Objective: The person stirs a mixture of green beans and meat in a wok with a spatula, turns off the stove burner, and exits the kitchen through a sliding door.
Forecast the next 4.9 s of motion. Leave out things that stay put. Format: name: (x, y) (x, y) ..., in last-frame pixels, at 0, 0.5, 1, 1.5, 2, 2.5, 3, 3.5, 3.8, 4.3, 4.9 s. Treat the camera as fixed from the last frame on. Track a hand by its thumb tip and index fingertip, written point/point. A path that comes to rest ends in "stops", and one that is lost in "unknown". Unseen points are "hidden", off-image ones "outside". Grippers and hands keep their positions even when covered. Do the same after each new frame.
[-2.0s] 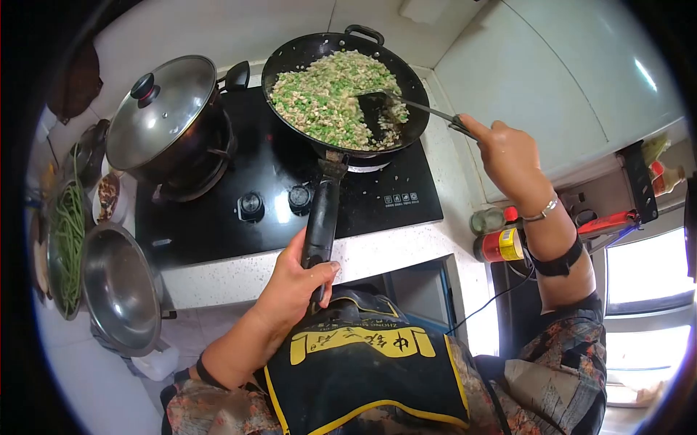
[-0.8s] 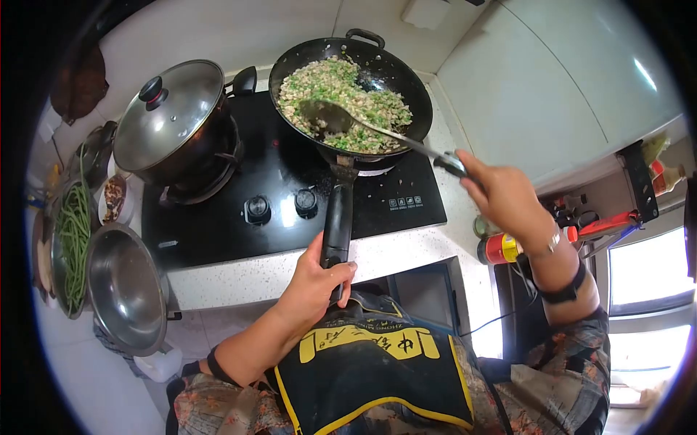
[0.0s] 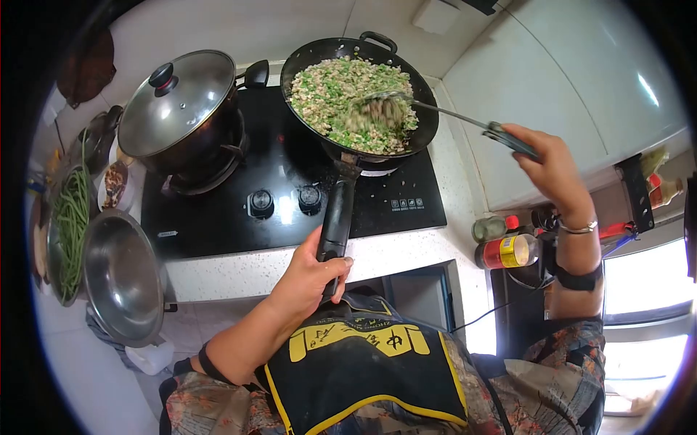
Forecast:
metal spatula with teal handle: (446, 112) (410, 82) (388, 79) (482, 130) (444, 114) (459, 125) (451, 119) (438, 155) (423, 144) (415, 136) (416, 143)
left hand: (353, 263)/(348, 230) (338, 261)/(334, 231) (339, 263)/(337, 232) (357, 264)/(352, 237) (359, 263)/(354, 233) (307, 259)/(312, 225) (350, 266)/(345, 233) (357, 267)/(353, 238) (364, 270)/(361, 242) (359, 267)/(361, 250) (258, 298)/(263, 280)
right hand: (515, 155)/(505, 127) (460, 109)/(451, 97) (456, 102)/(433, 78) (574, 174)/(556, 140) (510, 161)/(492, 130) (538, 180)/(518, 147) (511, 168)/(507, 143) (508, 213)/(496, 181) (486, 198)/(479, 170) (455, 191)/(456, 167) (321, 215)/(306, 198)

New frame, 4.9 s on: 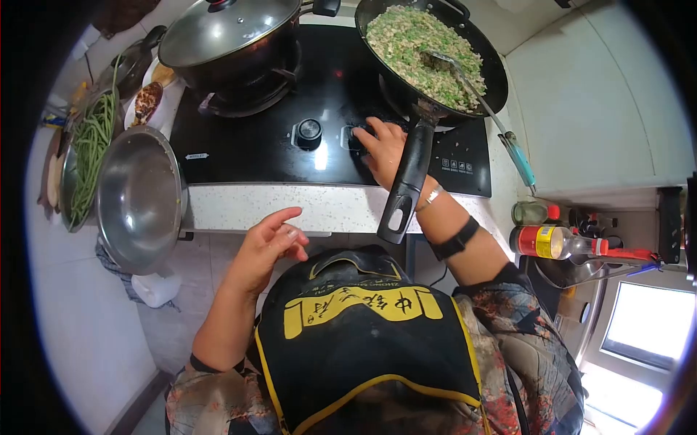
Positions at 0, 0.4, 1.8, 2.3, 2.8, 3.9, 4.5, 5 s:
left hand: (292, 230)/(300, 211) (266, 238)/(271, 220) (273, 264)/(263, 238) unknown
right hand: (374, 154)/(361, 133) (358, 143)/(362, 129) unknown

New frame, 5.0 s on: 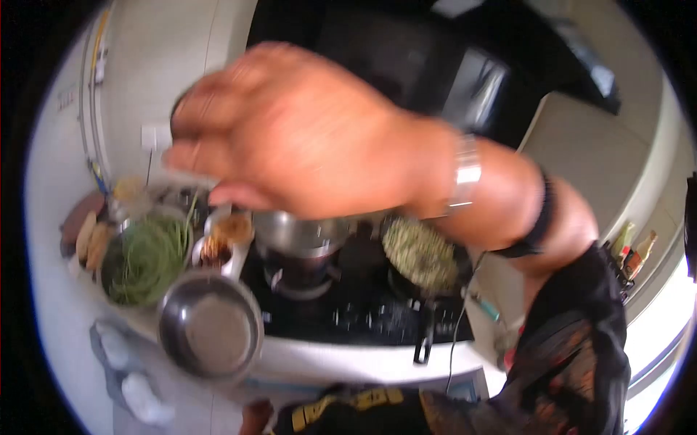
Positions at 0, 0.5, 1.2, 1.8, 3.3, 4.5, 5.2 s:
metal spatula with teal handle: (463, 288) (463, 288) (463, 288) (463, 288) (463, 288) (458, 278) (480, 261)
empty stainless steel basin: (210, 327) (210, 327) (210, 327) (210, 327) (245, 333) (306, 329) (306, 329)
left hand: (270, 408)/(268, 404) (265, 419)/(260, 409) (282, 416)/(274, 406) (319, 396)/(316, 380) (241, 385)/(240, 381) (359, 393)/(351, 380) (419, 347)/(415, 333)
right hand: (221, 187)/(200, 150) (486, 268)/(503, 219) (567, 256)/(588, 226) (559, 268)/(582, 236) (496, 323)/(495, 311) (483, 309)/(483, 291) (503, 273)/(500, 272)

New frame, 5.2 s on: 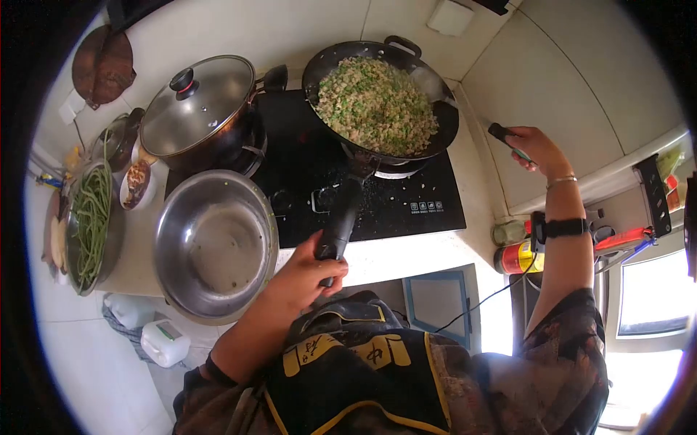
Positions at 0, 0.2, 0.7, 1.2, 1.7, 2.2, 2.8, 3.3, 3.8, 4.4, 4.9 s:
metal spatula with teal handle: (470, 115) (444, 111) (461, 91) (408, 86) (456, 149) (489, 109) (452, 101) (418, 76) (513, 108) (493, 118) (442, 118)
left hand: (348, 269)/(349, 239) (345, 270)/(350, 235) (348, 264)/(338, 213) (359, 263)/(353, 226) (365, 261)/(360, 224) (359, 267)/(354, 224) (351, 270)/(341, 222) (367, 271)/(355, 226) (384, 262)/(377, 236) (385, 261)/(376, 238) (374, 268)/(368, 233)
right hand: (507, 139)/(502, 136) (478, 133)/(471, 130) (504, 131)/(501, 113) (475, 109)/(455, 81) (554, 171)/(525, 138) (537, 153)/(531, 129) (503, 134)/(493, 111) (469, 99)/(457, 82) (588, 152)/(567, 118) (536, 157)/(529, 132) (490, 161)/(486, 138)

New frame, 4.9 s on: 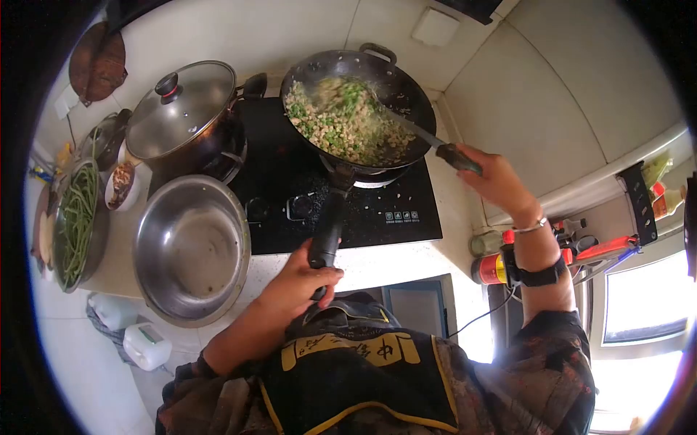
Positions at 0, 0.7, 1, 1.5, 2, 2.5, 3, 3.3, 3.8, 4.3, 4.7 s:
metal spatula with teal handle: (414, 128) (388, 93) (407, 109) (407, 155) (449, 161) (435, 107) (436, 106) (389, 119) (417, 131) (418, 153) (418, 153)
left hand: (341, 276)/(338, 241) (319, 275)/(323, 238) (336, 274)/(337, 243) (354, 272)/(352, 249) (337, 269)/(339, 246) (334, 270)/(329, 236) (317, 276)/(313, 234) (324, 274)/(319, 235) (338, 269)/(334, 235) (253, 318)/(257, 302) (232, 358)/(218, 344)
right hand: (463, 172)/(460, 148) (451, 117)/(428, 92) (505, 135)/(470, 107) (472, 193)/(453, 160) (524, 195)/(502, 161) (491, 155)/(478, 129) (501, 155)/(484, 126) (461, 164)/(438, 136) (465, 180)/(453, 149) (454, 203)/(461, 179) (399, 288)/(398, 290)

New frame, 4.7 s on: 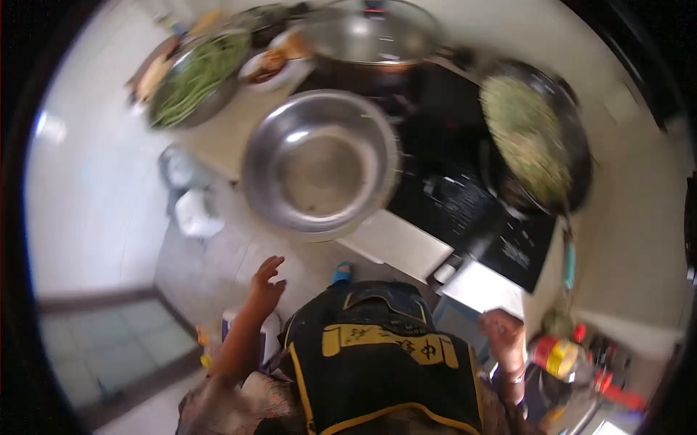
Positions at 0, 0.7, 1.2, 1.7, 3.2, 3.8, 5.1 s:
frosted glass door with brown frame: (114, 353) (114, 353) (114, 353) (114, 353) (114, 353) (94, 367) (66, 294)
left hand: (285, 283)/(282, 263) (202, 317)/(201, 312) (191, 344)/(188, 340) (160, 382)/(162, 387) (173, 346)/(173, 354) (233, 322)/(235, 322) (159, 329)/(164, 333)
right hand: (486, 322)/(484, 323) (275, 289)/(280, 284) (183, 245)/(184, 239) (132, 229)/(132, 227) (95, 355)/(92, 359) (109, 386)/(108, 386) (80, 286)/(80, 288)

